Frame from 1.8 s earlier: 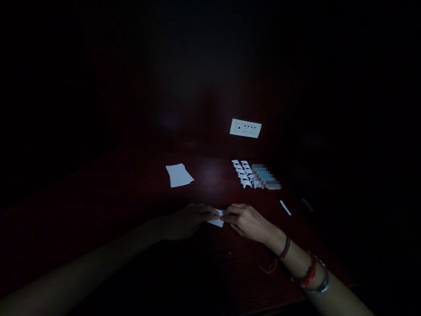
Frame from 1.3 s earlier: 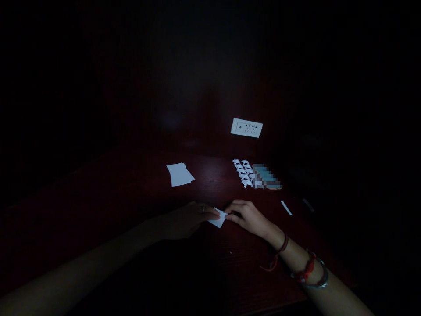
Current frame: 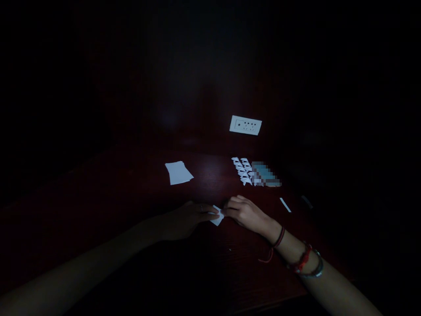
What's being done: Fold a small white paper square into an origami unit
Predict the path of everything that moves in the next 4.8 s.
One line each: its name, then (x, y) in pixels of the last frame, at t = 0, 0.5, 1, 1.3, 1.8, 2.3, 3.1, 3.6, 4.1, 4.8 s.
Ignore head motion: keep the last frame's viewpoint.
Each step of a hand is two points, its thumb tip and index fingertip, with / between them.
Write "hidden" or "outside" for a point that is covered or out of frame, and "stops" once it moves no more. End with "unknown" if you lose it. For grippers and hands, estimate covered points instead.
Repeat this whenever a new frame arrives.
left hand: (193, 220)/(221, 217) (191, 219)/(220, 217) (193, 220)/(219, 217) (195, 220)/(219, 216) (192, 220)/(218, 218) (199, 222)/(217, 217) (206, 236)/(221, 219) (207, 235)/(222, 220) stops
right hand: (227, 216)/(222, 215) (227, 220)/(218, 221) (231, 212)/(223, 212) (226, 218)/(224, 216) (224, 216)/(224, 215) (227, 210)/(223, 209) (225, 214)/(223, 211) (225, 213)/(224, 214) (225, 214)/(222, 213) (228, 223)/(218, 226)

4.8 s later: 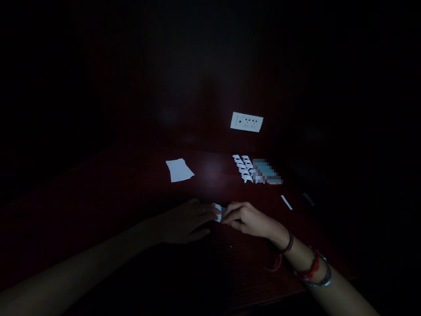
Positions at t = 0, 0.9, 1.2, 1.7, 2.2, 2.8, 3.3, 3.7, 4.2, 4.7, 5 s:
left hand: (209, 232)/(222, 219) (208, 232)/(222, 219) (207, 231)/(221, 222) (208, 215)/(217, 210) (213, 210)/(214, 207) (211, 219)/(221, 218) (209, 220)/(223, 218) (206, 218)/(222, 217) (206, 222)/(225, 218) (203, 223)/(223, 219) (201, 223)/(221, 220)
right hand: (230, 223)/(220, 226) (230, 218)/(222, 221) (235, 220)/(231, 223) (225, 218)/(222, 216) (222, 214)/(219, 205) (222, 215)/(219, 210) (222, 215)/(219, 209) (223, 215)/(219, 208) (224, 216)/(218, 211) stops

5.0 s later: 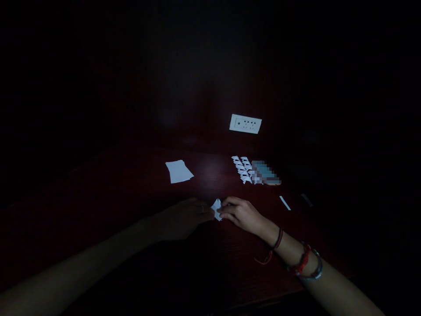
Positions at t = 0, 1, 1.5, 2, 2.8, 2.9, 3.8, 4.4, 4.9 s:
small folded white paper: (217, 210) (219, 212) (218, 214) (217, 215) (216, 216) (216, 216) (220, 221) stops
right hand: (223, 217)/(218, 214) (224, 209)/(220, 198) (224, 211)/(223, 203) (224, 214)/(223, 210) (227, 215)/(222, 218) (227, 215)/(222, 218) (228, 216)/(225, 218) (233, 214)/(227, 218) (233, 215)/(219, 217)

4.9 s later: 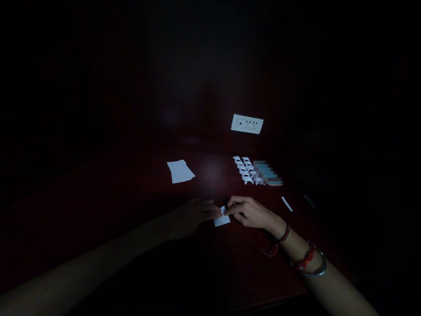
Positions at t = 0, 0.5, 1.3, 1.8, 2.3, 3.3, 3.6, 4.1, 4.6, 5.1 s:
right hand: (235, 213)/(222, 216) (236, 215)/(227, 217) (232, 217)/(224, 219) (233, 217)/(226, 219) (228, 211)/(225, 214) (225, 208)/(226, 210) (225, 208)/(225, 209) (227, 209)/(223, 208) (229, 216)/(218, 218) (234, 209)/(224, 208)

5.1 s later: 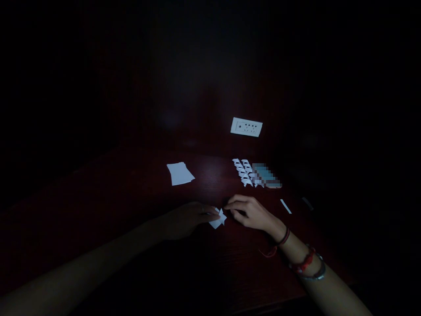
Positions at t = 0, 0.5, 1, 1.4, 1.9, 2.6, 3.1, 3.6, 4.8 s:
small folded white paper: (218, 218) (218, 214) (218, 214) (216, 212) (217, 212) stops
left hand: (197, 220)/(221, 220) (206, 217)/(218, 216) (205, 218)/(217, 217) (207, 217)/(218, 214) (206, 223)/(220, 219) stops
right hand: (235, 212)/(225, 211) (232, 213)/(222, 210) (232, 211)/(222, 209) (225, 223)/(217, 215) (226, 216)/(223, 218) (228, 212)/(227, 214) (227, 213)/(227, 214) (229, 217)/(221, 216) (227, 213)/(223, 212)

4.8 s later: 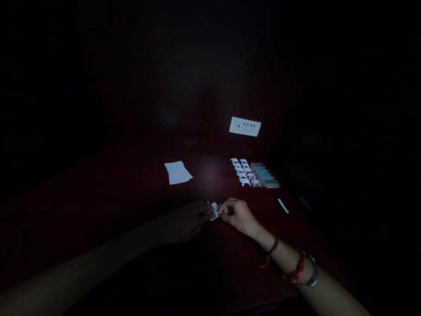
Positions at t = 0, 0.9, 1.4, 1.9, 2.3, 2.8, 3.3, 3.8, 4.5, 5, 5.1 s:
left hand: (201, 224)/(221, 218) (203, 217)/(220, 215) (201, 216)/(219, 214) (204, 206)/(211, 198) (209, 219)/(207, 208) (210, 207)/(213, 193) (206, 228)/(213, 220) (205, 232)/(217, 222) (201, 236)/(216, 225) (203, 233)/(219, 226) (203, 234)/(220, 224)
right hand: (222, 215)/(219, 214) (223, 218)/(218, 220) (223, 219)/(224, 222) (221, 213)/(217, 201) (219, 217)/(216, 208) (225, 205)/(220, 204) (219, 226)/(214, 223) (219, 220)/(214, 220) (219, 224)/(217, 224) (218, 218)/(218, 221) (217, 218)/(218, 221)

